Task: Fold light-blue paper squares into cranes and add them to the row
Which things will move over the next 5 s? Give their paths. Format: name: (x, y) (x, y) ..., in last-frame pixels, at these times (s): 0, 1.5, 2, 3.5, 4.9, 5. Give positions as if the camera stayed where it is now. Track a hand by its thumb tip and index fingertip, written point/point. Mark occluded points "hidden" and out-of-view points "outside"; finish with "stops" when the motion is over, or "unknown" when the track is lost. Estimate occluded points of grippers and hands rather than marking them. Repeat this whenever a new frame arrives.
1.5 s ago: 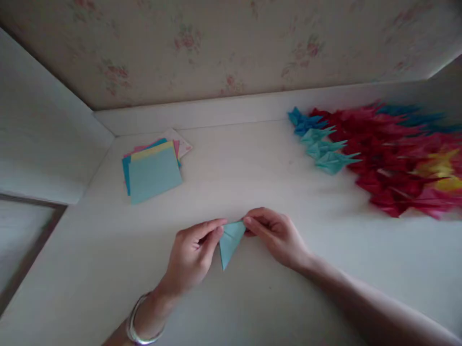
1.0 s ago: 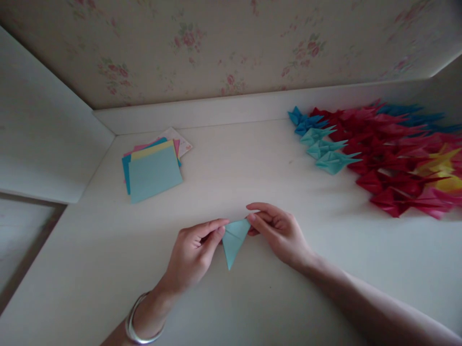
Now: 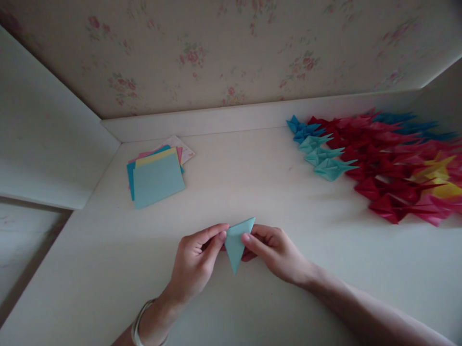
light-blue folded origami piece: (237, 241) (234, 229) (234, 230) (257, 242) (242, 243) (242, 238)
left hand: (226, 235)/(231, 227) (221, 230)/(225, 222) (241, 245)/(233, 223) (253, 226)/(248, 213) (243, 233)/(245, 242) (241, 232)/(242, 236)
right hand: (240, 238)/(237, 251) (239, 257)/(235, 259) (240, 261)/(234, 255) (263, 235)/(253, 233) (246, 236)/(248, 233) (244, 240)/(245, 226)

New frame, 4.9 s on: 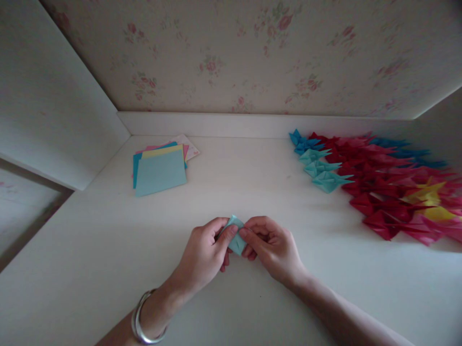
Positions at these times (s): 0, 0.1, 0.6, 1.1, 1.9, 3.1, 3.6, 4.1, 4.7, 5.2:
light-blue folded origami piece: (237, 237) (236, 232) (240, 235) (235, 242) (242, 231) (244, 232) (243, 235) (254, 238) (244, 232) (242, 230)
left hand: (239, 227)/(240, 237) (237, 225)/(237, 231) (235, 224)/(236, 240) (228, 222)/(227, 241) (238, 231)/(238, 213) (234, 229)/(243, 234) (234, 230)/(239, 221) (238, 244)/(252, 233) (239, 230)/(248, 241) (239, 228)/(248, 232)
right hand: (241, 230)/(243, 229) (239, 233)/(241, 222) (232, 246)/(230, 256) (225, 266)/(230, 268) (249, 225)/(244, 226) (253, 228)/(246, 234) (252, 230)/(250, 230) (256, 219)/(255, 220) (247, 231)/(251, 251) (249, 227)/(242, 229)

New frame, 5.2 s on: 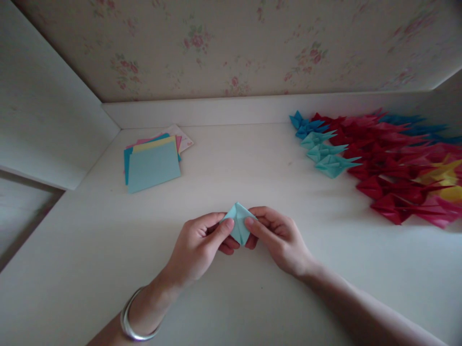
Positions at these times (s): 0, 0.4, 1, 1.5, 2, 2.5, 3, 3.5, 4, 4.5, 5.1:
light-blue folded origami piece: (239, 223) (241, 225) (244, 232) (242, 227) (244, 234) (247, 234) (245, 226) (240, 220) (238, 225) (235, 244) (237, 228)
left hand: (235, 221)/(245, 225) (232, 225)/(243, 234) (233, 225)/(242, 221) (232, 224)/(240, 217) (232, 231)/(239, 226) (235, 238)/(241, 231) (228, 230)/(241, 224) (234, 223)/(238, 214) (238, 226)/(238, 237) (238, 228)/(241, 237) (242, 227)/(243, 232)
right hand: (246, 219)/(239, 222) (249, 219)/(242, 227) (251, 224)/(242, 220) (252, 222)/(242, 220) (255, 226)/(250, 224) (257, 224)/(257, 225) (254, 223)/(247, 220) (246, 220)/(234, 218) (239, 227)/(237, 233) (234, 235)/(235, 244) (237, 235)/(244, 251)

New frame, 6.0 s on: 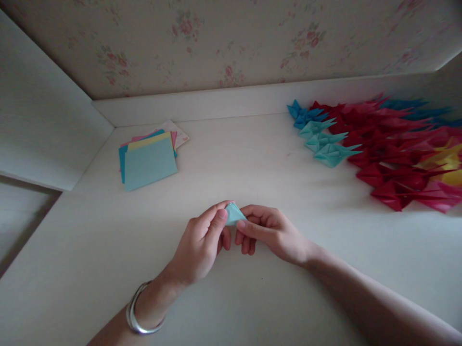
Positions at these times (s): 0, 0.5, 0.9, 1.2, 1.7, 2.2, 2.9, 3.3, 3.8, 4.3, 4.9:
light-blue folded origami piece: (234, 214) (228, 207) (229, 207) (231, 209) (231, 208) (231, 208) (238, 226) (235, 220) (237, 226) (230, 209) (233, 194)
left hand: (226, 211)/(234, 207) (218, 205)/(226, 200) (220, 208)/(228, 203) (225, 213)/(230, 206) (224, 209)/(231, 207) (220, 211)/(223, 194) (229, 219)/(235, 221) (225, 216)/(231, 219) (226, 218)/(233, 223) (205, 199)/(208, 200) (200, 196)/(202, 194)
right hand: (236, 223)/(235, 232) (244, 212)/(243, 215) (246, 211)/(241, 216) (246, 206)/(243, 219) (246, 206)/(244, 219) (247, 218)/(241, 210) (243, 216)/(236, 221) (244, 216)/(239, 215) (246, 213)/(240, 218) (259, 201)/(250, 202) (270, 188)/(264, 190)

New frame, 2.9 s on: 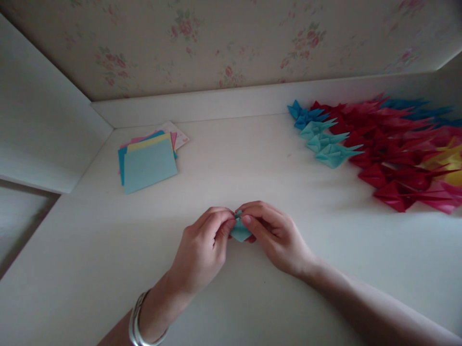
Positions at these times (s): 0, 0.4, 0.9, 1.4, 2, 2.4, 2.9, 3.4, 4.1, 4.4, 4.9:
light-blue folded origami piece: (240, 229) (237, 223) (239, 229) (232, 211) (234, 196) (227, 202) (267, 198) (349, 168) (340, 168) (350, 170) (350, 170)
left hand: (230, 222)/(237, 223) (227, 219)/(232, 221) (228, 221)/(235, 226) (206, 202)/(209, 202) (201, 198)/(203, 196) (201, 198)/(202, 197) (214, 202)/(218, 203) (221, 208)/(224, 206) (220, 206)/(221, 202) (207, 203)/(212, 202) (148, 184)/(151, 167)
right hand: (245, 219)/(238, 224) (246, 219)/(241, 218) (248, 216)/(242, 221) (261, 203)/(252, 204) (272, 189)/(266, 192) (260, 195)/(256, 197) (296, 195)/(292, 200) (388, 160)/(373, 168) (378, 157)/(366, 161) (386, 168)/(373, 164) (343, 232)/(332, 227)

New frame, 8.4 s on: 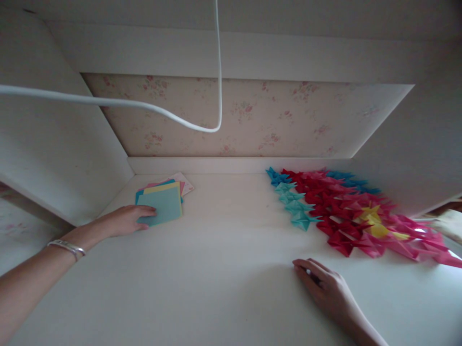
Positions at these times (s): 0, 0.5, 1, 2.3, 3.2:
light-blue paper square: (159, 205) (159, 203) (160, 201) (229, 235) (226, 232)
right hand: (300, 268)/(293, 267) (299, 268)/(293, 267) (300, 268)/(294, 267) (248, 246)/(244, 234) (243, 218)/(246, 223)

